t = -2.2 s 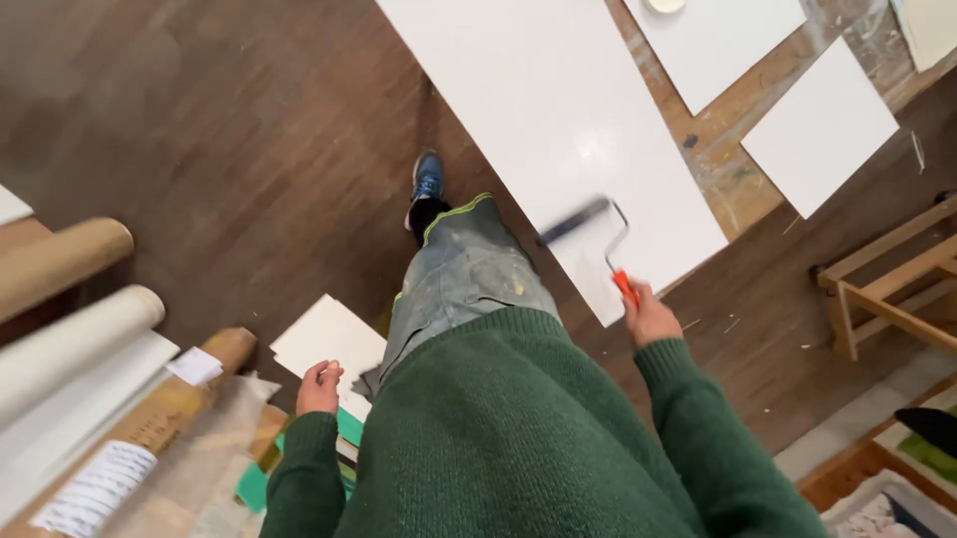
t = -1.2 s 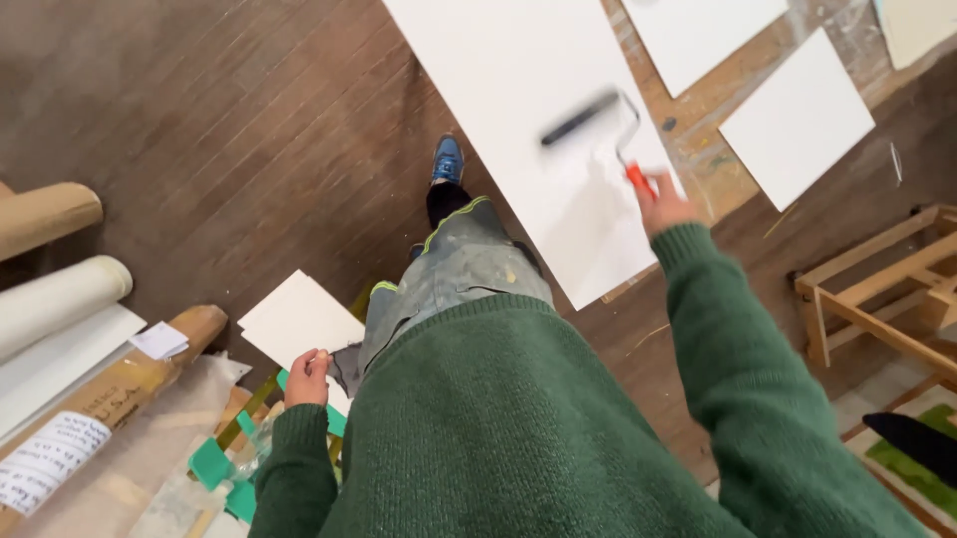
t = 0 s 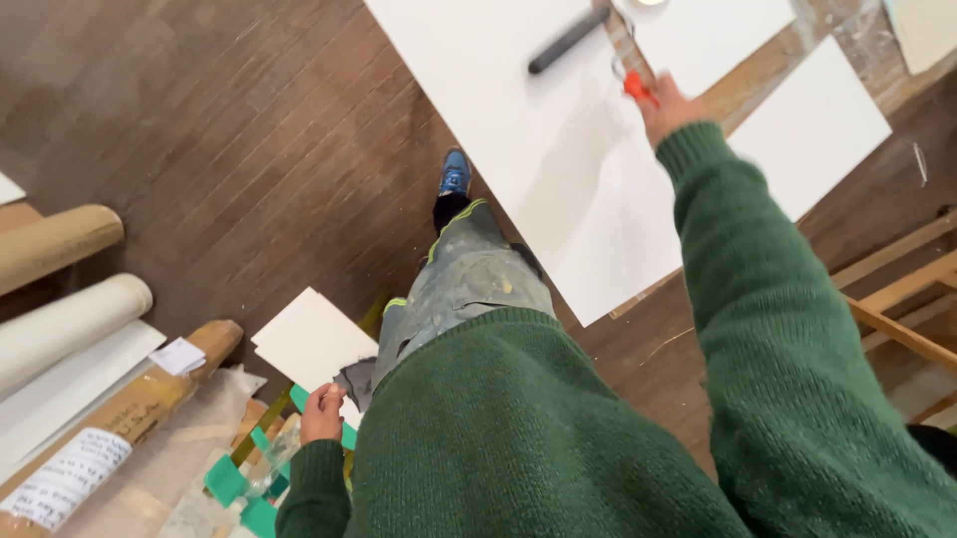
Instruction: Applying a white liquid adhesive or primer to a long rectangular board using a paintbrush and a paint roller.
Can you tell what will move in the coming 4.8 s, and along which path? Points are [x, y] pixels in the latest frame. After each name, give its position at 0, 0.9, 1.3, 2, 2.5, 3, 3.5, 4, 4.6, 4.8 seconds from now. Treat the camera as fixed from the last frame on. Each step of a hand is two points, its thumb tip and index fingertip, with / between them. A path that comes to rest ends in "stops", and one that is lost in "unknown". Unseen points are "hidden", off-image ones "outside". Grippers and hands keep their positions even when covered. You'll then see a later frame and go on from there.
paint roller with orange handle: [616, 45] [665, 154] [503, 10] [568, 142] [594, 172] outside [617, 147] outside outside outside
left hand: [335, 387]/[332, 386] [329, 380]/[326, 378] [295, 395]/[292, 393] [220, 337]/[217, 335] [198, 293]/[195, 286] [209, 365]/[200, 358] [243, 315]/[228, 302] [188, 251]/[174, 239] outside outside
right hand: [636, 97]/[651, 87] [690, 212]/[698, 196] [531, 72]/[541, 60] [577, 207]/[588, 195] [600, 227]/[609, 217] [520, 43]/[529, 32] [621, 218]/[624, 203] [538, 64]/[548, 52] outside [431, 15]/[454, 11]

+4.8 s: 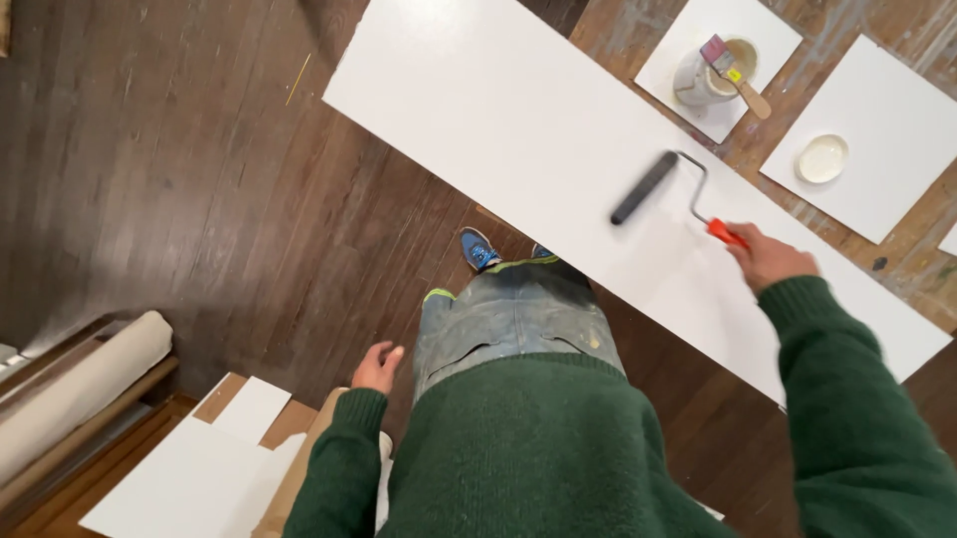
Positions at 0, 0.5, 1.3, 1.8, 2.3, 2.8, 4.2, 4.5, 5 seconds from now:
paint roller with orange handle: [694, 185] [574, 95] [637, 177] [413, 54] [623, 219] [652, 223] [551, 192] [567, 194] [673, 179]
paintbrush with wooden handle: [734, 76] [734, 76] [734, 76] [734, 76] [734, 76] [734, 76] [801, 74] [815, 84] [800, 88]
left hand: [399, 350]/[386, 343] [419, 364]/[403, 359] [359, 321]/[343, 314] [358, 328]/[345, 325] [385, 327]/[369, 322] [600, 314]/[601, 295] [588, 285]/[576, 266] [580, 282]/[565, 263] [610, 234]/[590, 218]
right hand: [729, 245]/[734, 230] [607, 155]/[611, 139] [675, 237]/[678, 216] [451, 111]/[460, 103] [648, 279]/[656, 263] [625, 312]/[625, 290] [862, 64]/[869, 70] [893, 101]/[886, 110] [881, 109]/[876, 114]

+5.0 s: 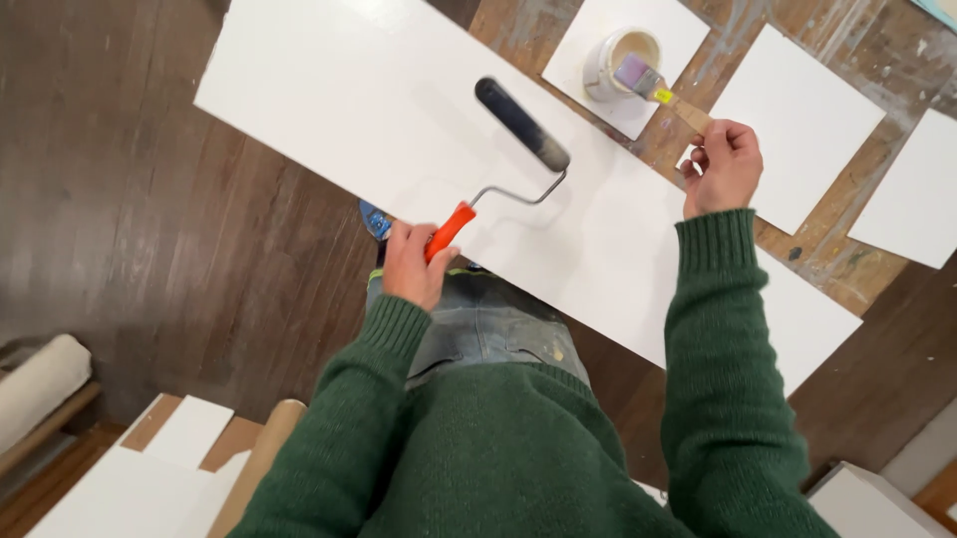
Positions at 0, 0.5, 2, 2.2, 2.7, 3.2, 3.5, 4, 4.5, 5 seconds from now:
paint roller with orange handle: [516, 194] [416, 237] [195, 244] [198, 241] [198, 239] [191, 242] [199, 244] [253, 259] [300, 282] [503, 260]
paintbrush with wooden handle: [667, 99] [456, 99] [288, 3] [273, 2] [265, 23] [225, 83] [267, 118] [560, 159] [611, 151] [665, 157]
left hand: [454, 249]/[434, 232] [370, 306]/[349, 291] [151, 324]/[127, 313] [148, 321]/[126, 307] [146, 315]/[126, 303] [145, 321]/[124, 309] [152, 323]/[133, 309] [201, 335]/[184, 319] [248, 359]/[232, 341] [434, 307]/[414, 290]
right hand: [718, 125]/[714, 130] [508, 96]/[512, 98] outside outside [292, 25]/[301, 32] [251, 87]/[257, 86] [301, 116]/[306, 116] [597, 194]/[595, 197] [652, 182]/[652, 185] [706, 196]/[698, 198]

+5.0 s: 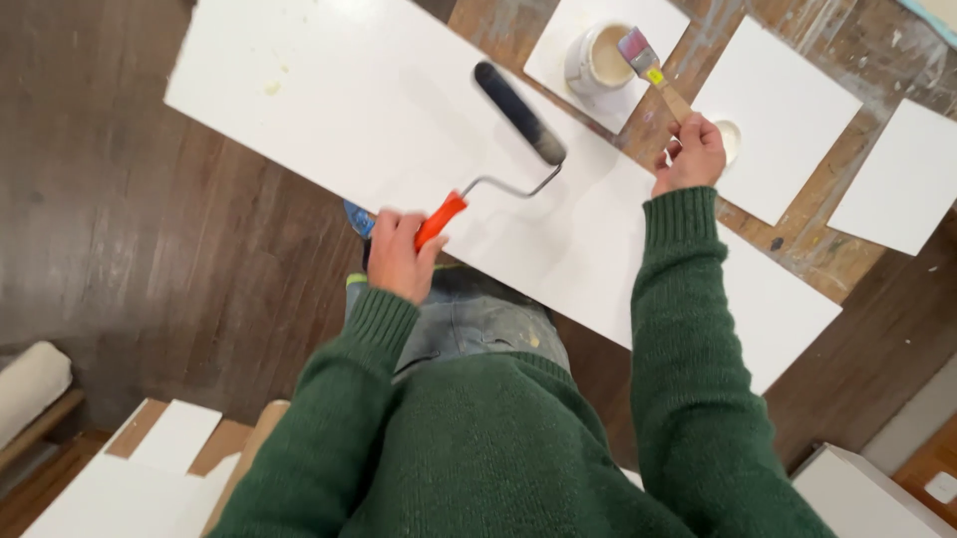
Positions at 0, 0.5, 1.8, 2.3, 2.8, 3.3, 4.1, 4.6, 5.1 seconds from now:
paint roller with orange handle: [508, 187] [472, 235] [185, 240] [173, 233] [234, 221] [359, 241] [504, 214] [394, 270] [339, 299]
paintbrush with wooden handle: [658, 79] [541, 123] [296, 69] [298, 72] [374, 104] [605, 86] [633, 65] [421, 47] [361, 32]
left hand: [443, 239]/[422, 225] [422, 295]/[403, 281] [136, 323]/[116, 309] [114, 312]/[97, 297] [176, 294]/[156, 278] [310, 308]/[292, 291] [450, 275]/[432, 262] [360, 345]/[340, 334] [313, 374]/[291, 365]
right hand: [701, 113]/[693, 117] [600, 126]/[597, 126] [336, 80]/[341, 80] [335, 83]/[340, 85] [414, 121]/[420, 123] [645, 102]/[648, 105] [677, 97]/[673, 101] [477, 66]/[482, 62] [370, 24]/[381, 24]

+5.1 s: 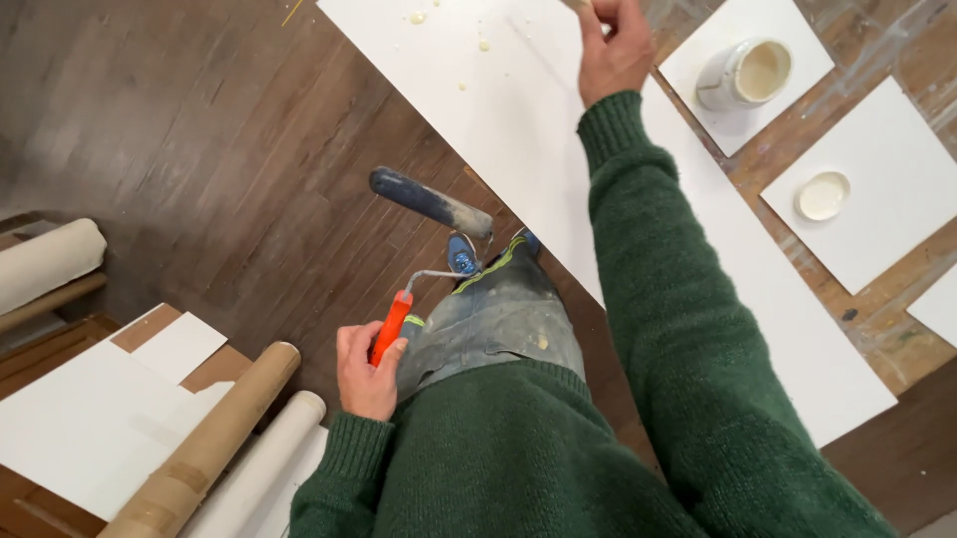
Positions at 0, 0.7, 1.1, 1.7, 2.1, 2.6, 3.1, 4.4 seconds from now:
paint roller with orange handle: [446, 272] [446, 276] [447, 268] [476, 287] [552, 303] [619, 309] [652, 297] [576, 343]
paintbrush with wooden handle: [576, 4] [614, 100] [554, 143] [613, 189] [814, 200] [870, 151] [860, 151] [707, 176]
left hand: [402, 340]/[382, 324] [394, 338]/[375, 320] [391, 339]/[374, 323] [419, 345]/[406, 328] [490, 355]/[478, 336] [566, 366]/[548, 347] [590, 348]/[571, 329] [542, 413]/[524, 401]
right hand: outside/[600, 3] [643, 134]/[649, 138] [588, 172]/[593, 174] [644, 220]/[649, 222] [855, 240]/[852, 242] [910, 155]/[914, 157] [905, 196]/[897, 196] [759, 195]/[764, 195]

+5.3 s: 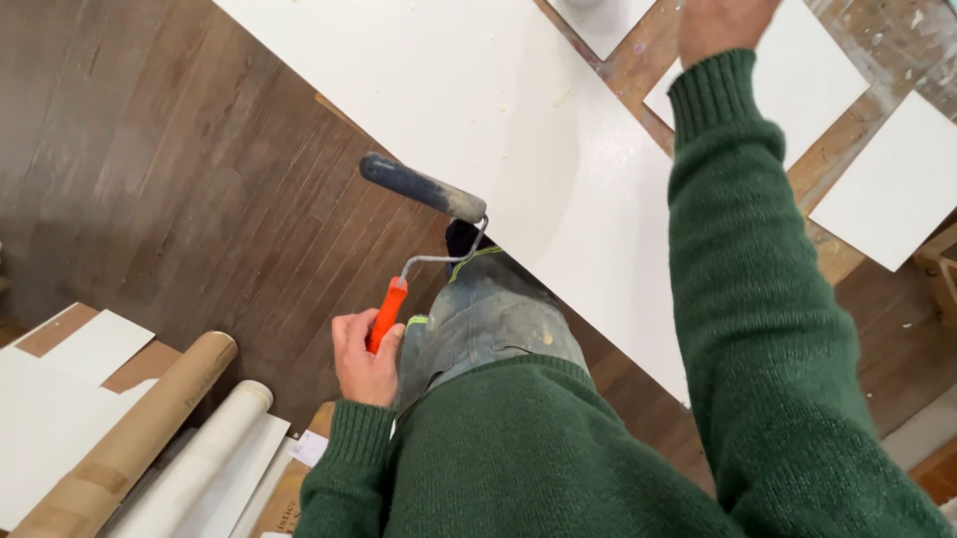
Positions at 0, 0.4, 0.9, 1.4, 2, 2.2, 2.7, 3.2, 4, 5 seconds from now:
paint roller with orange handle: [440, 257] [451, 257] [493, 247] [505, 264] [463, 305] [445, 299] [428, 282] [428, 265] [485, 215] [340, 84]
paintbrush with wooden handle: hidden hidden hidden [655, 178] [580, 235] [571, 242] [563, 197] [626, 41] [589, 17] [589, 17]
left hand: [400, 329]/[378, 316] [406, 327]/[384, 313] [435, 308]/[415, 291] [449, 331]/[429, 314] [420, 383]/[397, 370] [406, 378]/[384, 367] [377, 360]/[354, 345] [368, 338]/[347, 319] [425, 304]/[422, 282] [208, 336]/[210, 336]
right hand: outside outside/[701, 8] [711, 25]/[705, 30] [675, 180]/[680, 181] [601, 203]/[608, 203] [594, 214]/[602, 212] [607, 196]/[606, 194] [661, 76]/[658, 77] [449, 294]/[440, 264] [397, 96]/[430, 110]

